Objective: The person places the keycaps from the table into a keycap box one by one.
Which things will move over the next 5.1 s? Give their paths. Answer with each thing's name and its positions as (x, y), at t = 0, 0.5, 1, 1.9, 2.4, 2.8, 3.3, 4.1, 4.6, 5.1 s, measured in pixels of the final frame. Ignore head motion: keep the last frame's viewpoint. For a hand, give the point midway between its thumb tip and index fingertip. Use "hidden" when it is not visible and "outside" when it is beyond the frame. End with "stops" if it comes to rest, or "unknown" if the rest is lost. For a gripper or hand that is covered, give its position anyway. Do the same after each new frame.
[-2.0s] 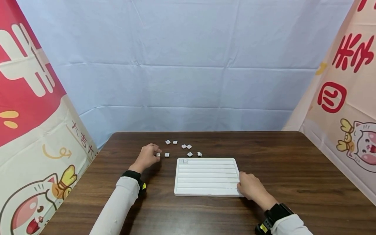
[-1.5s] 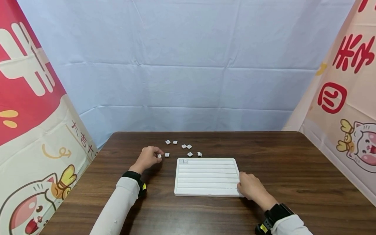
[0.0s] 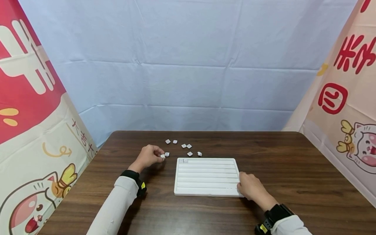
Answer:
white keycap: (163, 156) (164, 155) (171, 156) (179, 157) (184, 157) (187, 158) (190, 159) stops
left hand: (168, 157) (170, 157) (176, 157) (184, 158) (189, 158) (192, 159) (195, 161) stops

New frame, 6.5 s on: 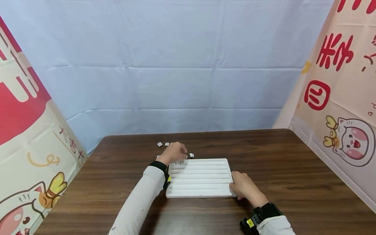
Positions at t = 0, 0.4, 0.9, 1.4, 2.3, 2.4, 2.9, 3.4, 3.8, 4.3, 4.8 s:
left hand: (191, 155) (193, 154) (198, 153) (201, 150) (197, 156) (196, 156) (196, 156) (198, 151) (198, 150) (198, 152) (193, 156)

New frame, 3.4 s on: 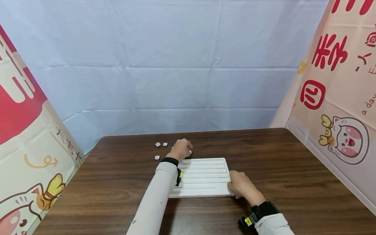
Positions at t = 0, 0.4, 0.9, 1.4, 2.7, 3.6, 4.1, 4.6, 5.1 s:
white keycap: (190, 152) (191, 151) (190, 151) (186, 155) (186, 161) (185, 162) (185, 162) (185, 162) hidden
left hand: (196, 151) (196, 150) (196, 152) (191, 155) (190, 163) stops

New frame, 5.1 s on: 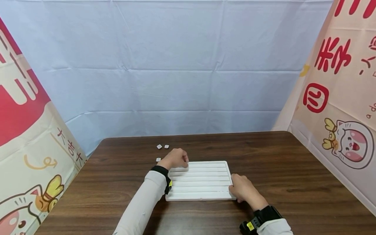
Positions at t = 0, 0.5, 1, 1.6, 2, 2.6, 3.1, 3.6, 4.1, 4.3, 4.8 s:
left hand: (192, 165) (193, 163) (195, 160) (192, 156) (191, 156) (187, 159) (184, 158) (187, 157) (189, 156) stops

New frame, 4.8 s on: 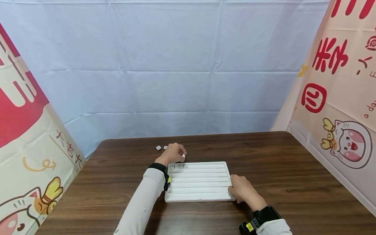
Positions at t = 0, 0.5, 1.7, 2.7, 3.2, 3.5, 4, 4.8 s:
white keycap: (183, 156) (185, 158) (185, 159) (186, 161) (190, 163) stops
left hand: (189, 157) (191, 158) (190, 161) (191, 162) (194, 164) (194, 167) stops

